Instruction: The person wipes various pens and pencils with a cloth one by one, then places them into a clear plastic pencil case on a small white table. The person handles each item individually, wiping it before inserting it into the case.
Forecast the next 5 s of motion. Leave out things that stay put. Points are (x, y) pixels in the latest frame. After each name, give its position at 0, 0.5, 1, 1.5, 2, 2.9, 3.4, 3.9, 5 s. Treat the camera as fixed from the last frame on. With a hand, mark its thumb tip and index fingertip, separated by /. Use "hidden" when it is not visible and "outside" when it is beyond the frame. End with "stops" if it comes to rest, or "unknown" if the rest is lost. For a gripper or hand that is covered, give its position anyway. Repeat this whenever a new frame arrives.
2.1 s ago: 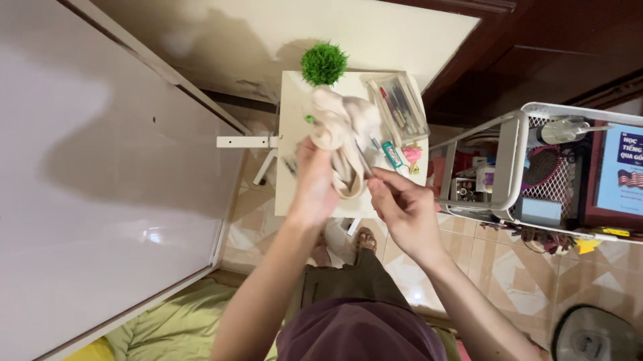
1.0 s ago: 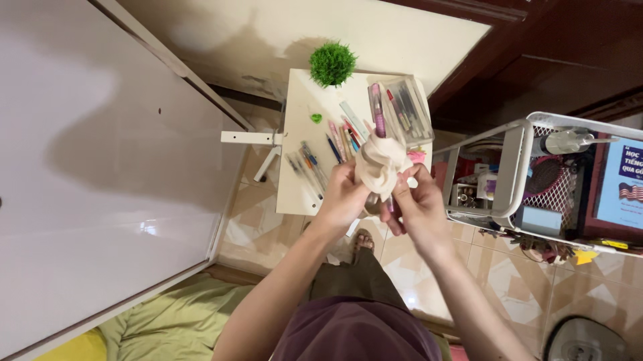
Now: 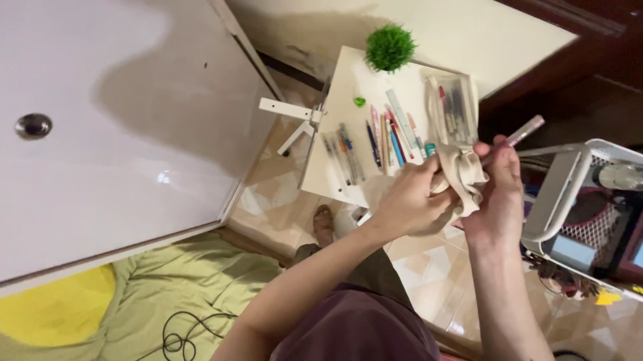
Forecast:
beige cloth: (459, 178) (359, 170) (218, 161) (209, 167) (210, 164) (213, 172) (256, 132) (283, 109) (293, 108)
purple gel pen: (499, 147) (483, 146) (398, 144) (353, 145) (350, 141) (348, 142) (348, 141) (345, 143) (366, 141)
bunch of colored gel pens: (349, 153) (349, 153) (349, 153) (349, 153) (345, 143) (344, 142) (344, 139) (342, 141) (363, 136)
left hand: (461, 196)/(454, 161) (344, 148)/(350, 143) (189, 142)/(200, 130) (177, 140)/(192, 126) (177, 137)/(192, 124) (176, 150)/(192, 134) (238, 88)/(250, 87) (286, 87)/(283, 79) (290, 109)/(283, 87)
right hand: (506, 151)/(498, 142) (496, 134)/(485, 128) (398, 160)/(403, 152) (357, 152)/(359, 146) (351, 151)/(357, 146) (341, 156)/(355, 142) (342, 159)/(356, 143) (342, 154)/(353, 149) (357, 151)/(368, 143)

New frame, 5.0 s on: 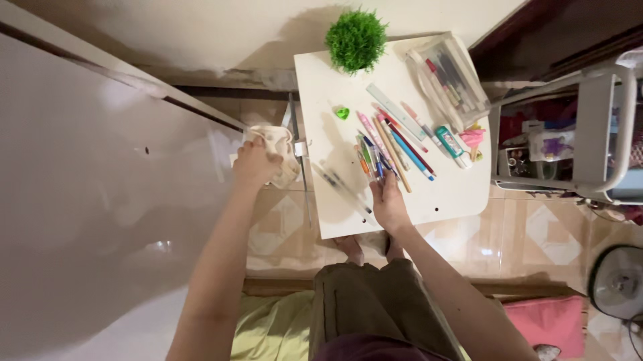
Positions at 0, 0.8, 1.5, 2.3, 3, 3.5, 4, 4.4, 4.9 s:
purple gel pen: (378, 168) (396, 208) (400, 207) hidden hidden hidden hidden hidden hidden
bunch of colored gel pens: (374, 166) (392, 213) (396, 216) (450, 177) (420, 128) (446, 97) (439, 64) (446, 64) (455, 64)
clear plastic pencil case: (448, 81) (448, 81) (448, 81) (448, 81) (452, 71) (456, 68) (467, 59) stops
left hand: (278, 164)/(260, 143) (267, 144)/(254, 132) (378, 167)/(385, 164) (442, 154)/(449, 156) (411, 117)/(415, 114) (438, 87)/(443, 87) (448, 69)/(449, 64) (450, 67)/(449, 66) (451, 75)/(447, 68)
right hand: (373, 183)/(381, 169) (392, 220)/(380, 210) (393, 214)/(381, 215) (450, 198)/(431, 205) (444, 112)/(449, 83) (485, 80)/(472, 62) (486, 95)/(472, 62) (494, 88)/(481, 55) (491, 91)/(480, 56)

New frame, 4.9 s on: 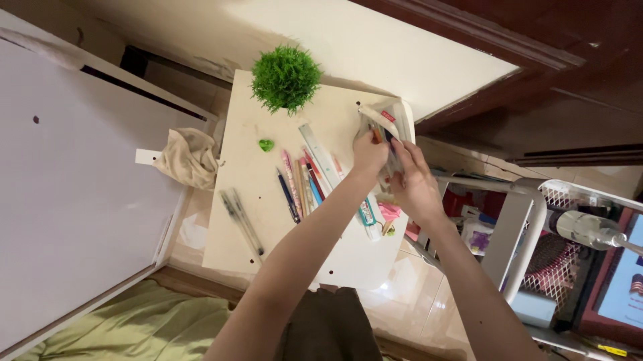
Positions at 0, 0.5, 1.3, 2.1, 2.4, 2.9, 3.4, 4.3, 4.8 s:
bunch of colored gel pens: (381, 136) (394, 153) hidden hidden hidden hidden hidden hidden hidden
bunch of clear black-ink pens: (242, 223) (242, 223) (242, 223) (242, 231) (243, 234) (263, 234) (286, 204) (329, 173) (377, 170)
clear plastic pencil case: (387, 138) (390, 148) (379, 156) (379, 156) (379, 156) (379, 156) (379, 156) (391, 156) (391, 149)
left hand: (386, 142)/(386, 133) (382, 130)/(379, 128) (221, 207)/(216, 200) (240, 226)/(232, 229) (238, 229)/(241, 228) (247, 220)/(256, 220) (269, 193)/(278, 193) (322, 154)/(328, 158) (376, 161)/(379, 164)
right hand: (398, 177)/(395, 140) (410, 170)/(412, 137) (334, 208)/(329, 196) (240, 253)/(247, 227) (242, 248)/(243, 227) (274, 241)/(271, 235) (361, 191)/(368, 175) (416, 172)/(415, 145) (416, 167)/(408, 141)

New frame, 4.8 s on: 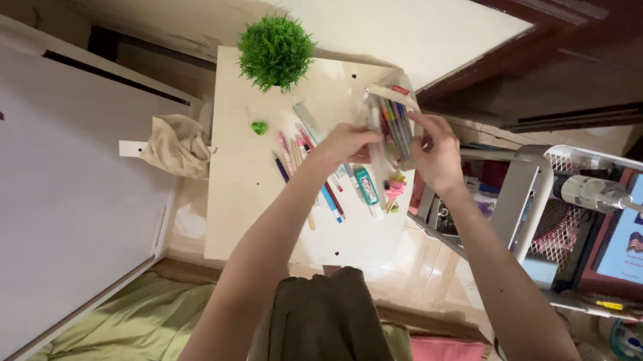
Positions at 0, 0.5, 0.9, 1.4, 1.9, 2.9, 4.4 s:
left hand: (377, 136)/(379, 139) (381, 105)/(381, 107) (377, 102)/(374, 97) (393, 108)/(386, 107) (384, 124)/(387, 115) (390, 121)/(400, 104) (271, 175)/(271, 166)
right hand: (419, 139)/(411, 113) (403, 162)/(406, 136) (395, 168)/(400, 154) (391, 166)/(392, 150) (396, 161)/(404, 139) (395, 163)/(391, 130) (365, 183)/(362, 170)

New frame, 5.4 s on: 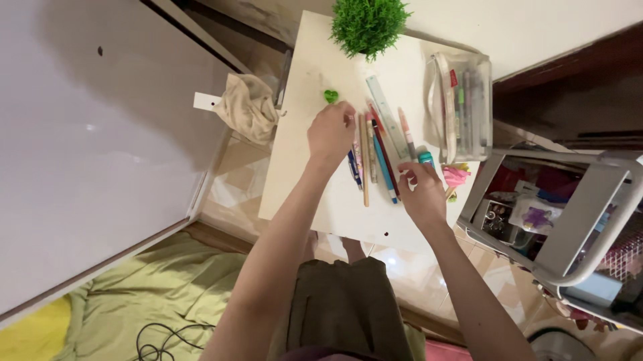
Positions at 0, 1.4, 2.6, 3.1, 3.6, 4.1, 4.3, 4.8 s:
beige cloth: (247, 107) (247, 107) (228, 126) (168, 136) (272, 143) (317, 160) (326, 166) (344, 154)
peach pen with gray grip: (409, 140) (423, 160) (363, 142) (332, 141) (269, 164) (306, 192) (314, 201) (331, 195)
left hand: (353, 120)/(353, 118) (404, 123)/(422, 120) (199, 113)/(206, 110) (106, 128)/(143, 111) (231, 154)/(256, 132) (284, 172)/(299, 164) (296, 149)/(320, 159) (312, 127)/(337, 148)
right hand: (404, 178)/(401, 168) (439, 162)/(408, 160) (372, 152)/(355, 138) (341, 156)/(320, 149) (294, 202)/(282, 212) (329, 227)/(305, 225) (337, 235)/(306, 242) (352, 230)/(334, 245)

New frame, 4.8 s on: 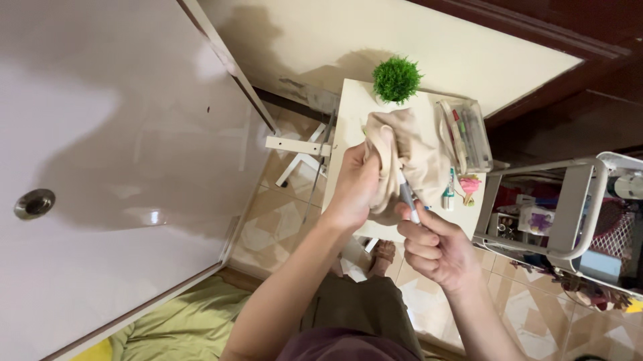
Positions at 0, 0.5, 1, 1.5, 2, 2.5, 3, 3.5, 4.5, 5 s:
beige cloth: (404, 160) (413, 156) (416, 154) (430, 158) (429, 182) (441, 218) (456, 210) (447, 241) (464, 222) (460, 214)
peach pen with gray grip: (404, 183) (412, 177) (405, 152) (406, 150) (419, 160) (457, 165) (474, 155) (505, 150) (466, 170) (458, 168)
left hand: (382, 142)/(397, 157) (400, 152)/(409, 152) (398, 153)/(409, 151) (407, 161)/(419, 162) (415, 169)/(421, 183) (414, 201)/(430, 201) (431, 209)/(440, 206) (424, 229)/(431, 238) (434, 212)/(440, 216) (433, 199)/(444, 196)
right hand: (422, 206)/(411, 216) (427, 192)/(407, 205) (421, 192)/(423, 180) (441, 203)/(421, 219) (452, 205)/(439, 204) (482, 144)/(463, 139) (498, 140)/(475, 138) (536, 136)/(506, 137) (484, 162)/(457, 159) (476, 158)/(448, 152)

